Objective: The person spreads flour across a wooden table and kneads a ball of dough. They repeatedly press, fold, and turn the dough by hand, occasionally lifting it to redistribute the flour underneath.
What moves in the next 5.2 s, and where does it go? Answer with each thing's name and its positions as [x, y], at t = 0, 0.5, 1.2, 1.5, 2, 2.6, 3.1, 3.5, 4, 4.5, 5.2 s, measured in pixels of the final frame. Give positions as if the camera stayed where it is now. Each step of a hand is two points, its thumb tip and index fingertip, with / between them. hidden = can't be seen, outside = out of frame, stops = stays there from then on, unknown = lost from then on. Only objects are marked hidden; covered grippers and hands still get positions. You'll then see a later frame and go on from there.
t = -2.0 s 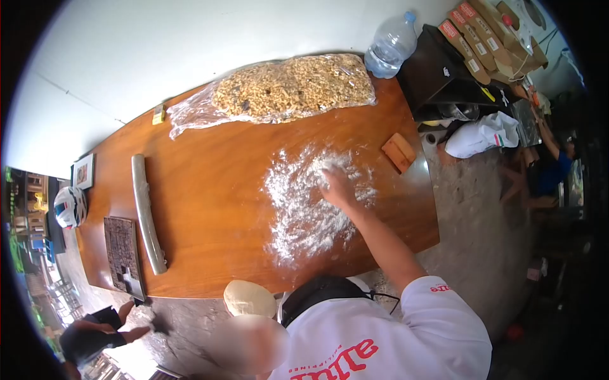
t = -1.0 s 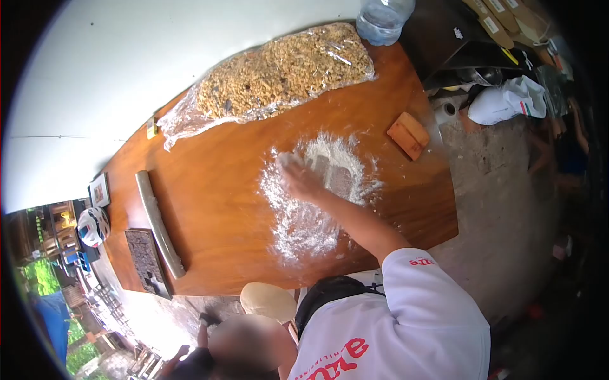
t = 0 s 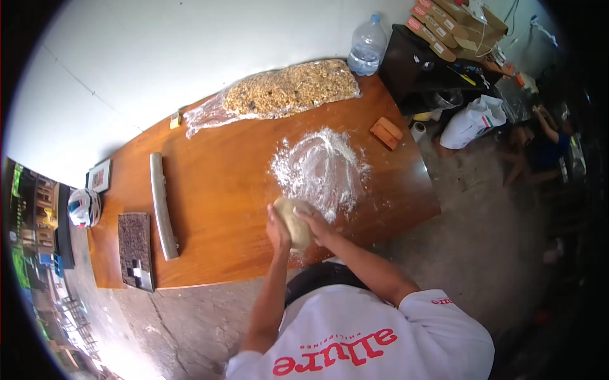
ball of pale dough: [294, 222] [308, 179] [299, 190] [301, 191] [308, 200] [302, 168] [306, 187] [307, 193] [308, 208] [310, 196] [310, 191]
left hand: [270, 204]/[276, 206] [273, 175]/[302, 182] [278, 240]/[284, 240] [289, 230]/[287, 228] [295, 190]/[293, 188] [287, 147]/[282, 138] [291, 196]/[286, 190] [286, 215]/[286, 213] [291, 191]/[289, 186] [307, 188]/[302, 177] [286, 184]/[284, 181]
right hand: [296, 210]/[294, 202] [307, 155]/[312, 155] [309, 198]/[305, 186] [298, 186]/[304, 170] [312, 198]/[312, 190] [295, 148]/[295, 136] [310, 171]/[310, 162] [301, 210]/[301, 197] [301, 218]/[299, 204] [312, 184]/[310, 174] [306, 195]/[306, 183]

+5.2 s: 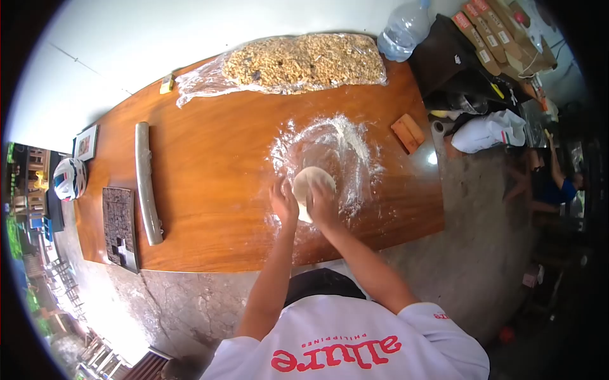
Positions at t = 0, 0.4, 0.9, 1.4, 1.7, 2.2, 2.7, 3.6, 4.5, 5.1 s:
ball of pale dough: [313, 192] [316, 205] [311, 199] [306, 157] [312, 177] [316, 199] [315, 208] [316, 182] [309, 195] [322, 200]
left hand: [287, 182]/[285, 175] [309, 188]/[304, 184] [300, 195]/[299, 181] [295, 152]/[288, 143] [290, 188]/[289, 184] [300, 187]/[294, 174] [302, 201]/[300, 197] [306, 191]/[293, 183] [290, 235]/[289, 229] [313, 185]/[312, 176]
right hand: [308, 195]/[310, 181] [322, 170]/[324, 164] [303, 206]/[305, 192] [293, 126]/[291, 121] [311, 150]/[308, 146] [306, 193]/[310, 187] [305, 207]/[306, 200] [331, 145]/[332, 135] [302, 200]/[299, 184] [323, 193]/[325, 200]

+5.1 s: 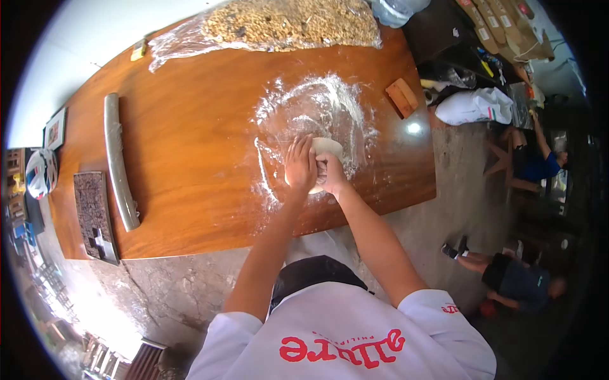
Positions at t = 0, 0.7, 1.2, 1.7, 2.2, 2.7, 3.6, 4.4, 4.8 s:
ball of pale dough: [317, 164] [314, 131] [319, 151] [317, 170] [316, 167] [314, 145] [307, 158] [306, 141] [305, 156]
left hand: [308, 148]/[305, 138] [307, 137]/[288, 129] [303, 175]/[307, 173] [294, 179]/[296, 177] [307, 153]/[309, 165] [298, 128]/[307, 142] [285, 167]/[292, 175] [297, 140]/[309, 147] [279, 178]/[282, 174]
right hand: [317, 157]/[319, 164] [292, 133]/[294, 142] [316, 129]/[317, 124] [304, 142]/[308, 133] [312, 155]/[312, 165] [303, 128]/[306, 139] [314, 150]/[320, 160] [311, 118]/[308, 116] [296, 180]/[301, 165]

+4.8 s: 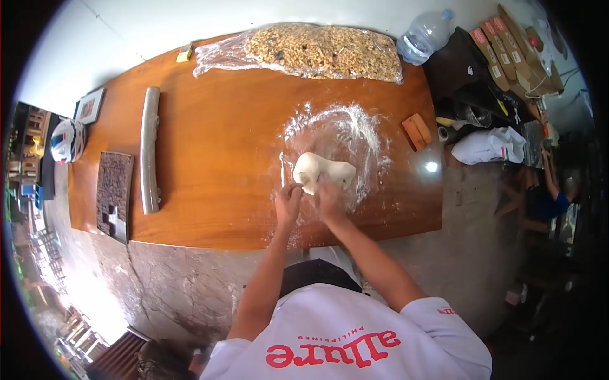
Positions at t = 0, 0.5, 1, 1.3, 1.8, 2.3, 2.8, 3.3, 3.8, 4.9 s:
ball of pale dough: [323, 173] [324, 178] [309, 190] [312, 189] [313, 160] [321, 191] [320, 196] [318, 175] [317, 178] [329, 171]
left hand: [297, 189]/[300, 186] [321, 173]/[319, 157] [299, 177]/[291, 181] [307, 179]/[303, 177] [308, 130]/[304, 131] [296, 176]/[292, 180] [305, 179]/[306, 190] [305, 147]/[301, 158] [310, 164]/[306, 171] [336, 172]/[330, 178]
right hand: [312, 193]/[318, 180] [340, 164]/[343, 162] [322, 170]/[327, 173] [303, 201]/[311, 202] [307, 159]/[315, 164] [338, 154]/[347, 163] [306, 191]/[312, 200] [305, 163]/[310, 174] [319, 179]/[320, 186] [322, 150]/[326, 160]

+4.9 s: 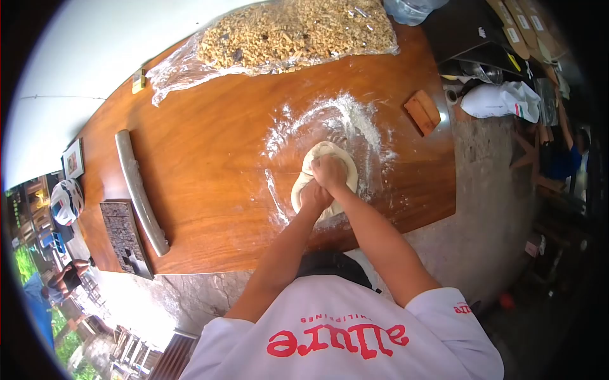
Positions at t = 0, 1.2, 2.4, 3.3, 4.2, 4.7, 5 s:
ball of pale dough: [325, 180] [326, 183] [323, 184] [316, 188] [325, 168] [322, 171] [320, 175]
left hand: [333, 181]/[327, 185] [329, 198]/[325, 198] [308, 173]/[306, 180] [305, 203]/[306, 216] [325, 141]/[318, 148] [310, 150]/[312, 163] [323, 189]/[327, 194]
right hand: [313, 161]/[320, 169] [331, 199]/[336, 201] [314, 220]/[319, 220] [308, 175]/[313, 183] [315, 187]/[323, 193] [320, 163]/[326, 170] [340, 164]/[350, 173]

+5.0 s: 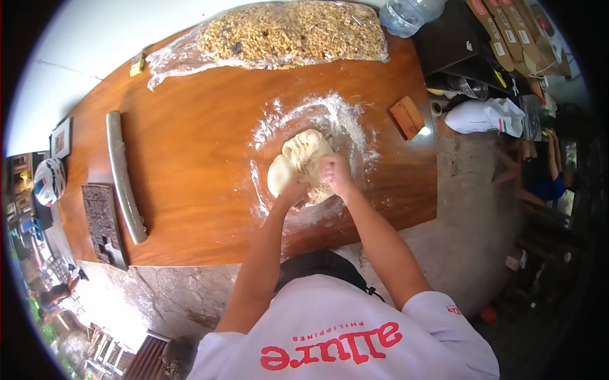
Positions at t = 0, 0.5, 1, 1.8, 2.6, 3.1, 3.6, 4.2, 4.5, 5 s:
ball of pale dough: [304, 168] [304, 169] [309, 164] [307, 163] [305, 166] [304, 166] [303, 175] [353, 149] [308, 180] [308, 170]
left hand: [307, 182]/[311, 189] [305, 182]/[304, 192] [313, 164]/[309, 160] [313, 143]/[299, 155] [310, 174]/[301, 185] [290, 189]/[288, 190] [279, 221]/[268, 213] [298, 183]/[304, 171] [281, 220]/[286, 205] [313, 171]/[310, 187]
right hand: [325, 158]/[334, 167] [305, 157]/[313, 158] [320, 133]/[327, 143] [316, 152]/[319, 159] [310, 180]/[315, 184] [316, 139]/[322, 130] [306, 184]/[312, 170] [394, 207]/[392, 199] [340, 230]/[338, 220] [314, 169]/[321, 174]

